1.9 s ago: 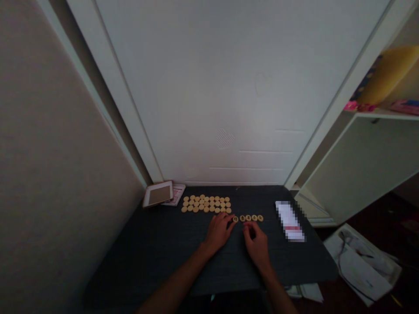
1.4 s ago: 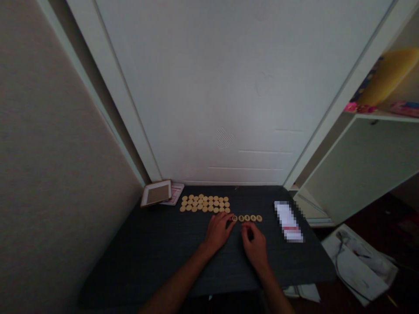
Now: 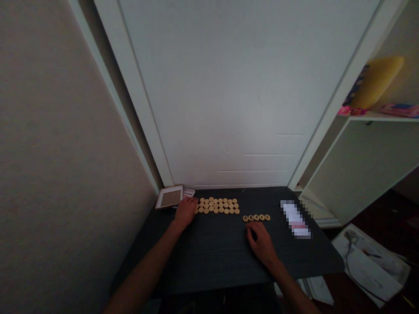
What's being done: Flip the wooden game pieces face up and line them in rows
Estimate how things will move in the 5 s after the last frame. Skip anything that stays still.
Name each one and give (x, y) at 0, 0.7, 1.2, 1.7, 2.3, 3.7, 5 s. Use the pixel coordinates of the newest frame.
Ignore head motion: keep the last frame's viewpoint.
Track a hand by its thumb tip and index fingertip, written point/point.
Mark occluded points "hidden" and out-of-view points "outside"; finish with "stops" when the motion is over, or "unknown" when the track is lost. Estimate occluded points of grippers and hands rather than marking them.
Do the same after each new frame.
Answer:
round wooden game piece with black character: (205, 204) (221, 210) (239, 223) (242, 227) (242, 226) (241, 224) (238, 225)
left hand: (192, 209)/(200, 203) (221, 210)/(223, 208) (238, 222)/(241, 220) (242, 225)/(243, 229) (243, 227)/(246, 224) (242, 228)/(242, 222) (239, 230)/(240, 224)
right hand: (249, 231)/(245, 228) (247, 233)/(243, 226) (247, 233)/(243, 223) (244, 235)/(243, 227) (245, 234)/(241, 223) (243, 224)/(240, 223) (239, 225)/(239, 225)

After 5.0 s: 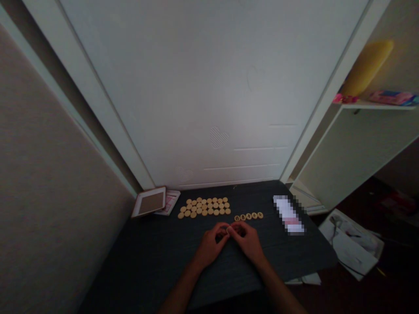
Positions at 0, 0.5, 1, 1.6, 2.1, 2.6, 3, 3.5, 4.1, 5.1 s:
round wooden game piece with black character: (228, 229) (229, 228) (229, 228) (229, 229) (228, 227) (229, 222) stops
left hand: (230, 235)/(231, 228) (230, 233)/(231, 226) (229, 234)/(232, 226) (230, 235)/(231, 228) (229, 232)/(230, 227) (230, 224)/(231, 220) (230, 224)/(230, 219) (231, 226)/(233, 220) (229, 225)/(232, 221) (197, 224)/(199, 213)
right hand: (230, 229)/(230, 228) (232, 227)/(230, 226) (230, 229)/(230, 226) (232, 228)/(230, 228) (237, 228)/(232, 226) (250, 227)/(245, 218) (241, 232)/(238, 221) (251, 224)/(248, 218) (250, 225)/(246, 219) unknown

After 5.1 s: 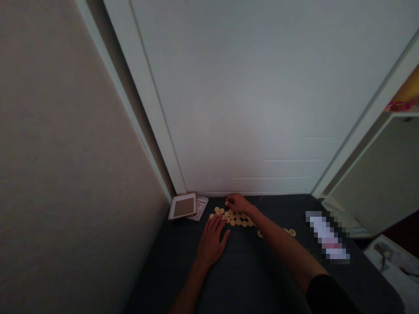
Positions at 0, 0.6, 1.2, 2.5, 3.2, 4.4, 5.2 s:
round wooden game piece with red character: hidden (247, 217) (261, 248) stops
left hand: (228, 233)/(229, 221) (234, 236)/(237, 224) (262, 251)/(266, 247) (263, 250)/(264, 243) stops

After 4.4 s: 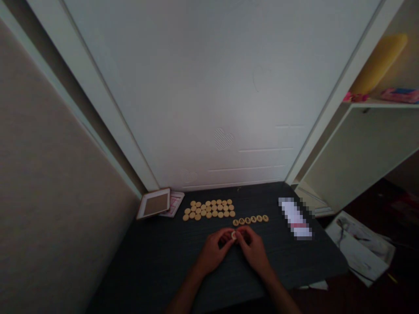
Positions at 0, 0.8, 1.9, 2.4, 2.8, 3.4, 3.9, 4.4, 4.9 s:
round wooden game piece with red character: (234, 235) (234, 235) (233, 235) (234, 235) (248, 229) (266, 227) stops
right hand: (237, 233)/(235, 234) (235, 235)/(236, 235) (235, 234)/(235, 235) (235, 235)/(234, 234) (251, 230)/(249, 227) (268, 226)/(269, 224) stops

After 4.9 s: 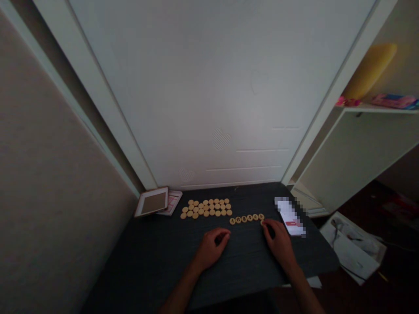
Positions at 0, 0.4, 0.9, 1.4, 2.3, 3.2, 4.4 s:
round wooden game piece with red character: (206, 202) (206, 199) (206, 196) (206, 193) (226, 238) (230, 238) (230, 234)
left hand: (229, 236)/(231, 235) (209, 210)/(213, 206) (206, 202)/(209, 198) (208, 196)/(209, 193) (225, 244)/(227, 238) (231, 239)/(232, 239) (229, 237)/(233, 231)
right hand: (264, 228)/(263, 223) (267, 228)/(265, 225) (268, 228)/(265, 225) (269, 228)/(266, 225) (234, 240)/(230, 240) (233, 243)/(228, 238) (233, 241)/(230, 233)

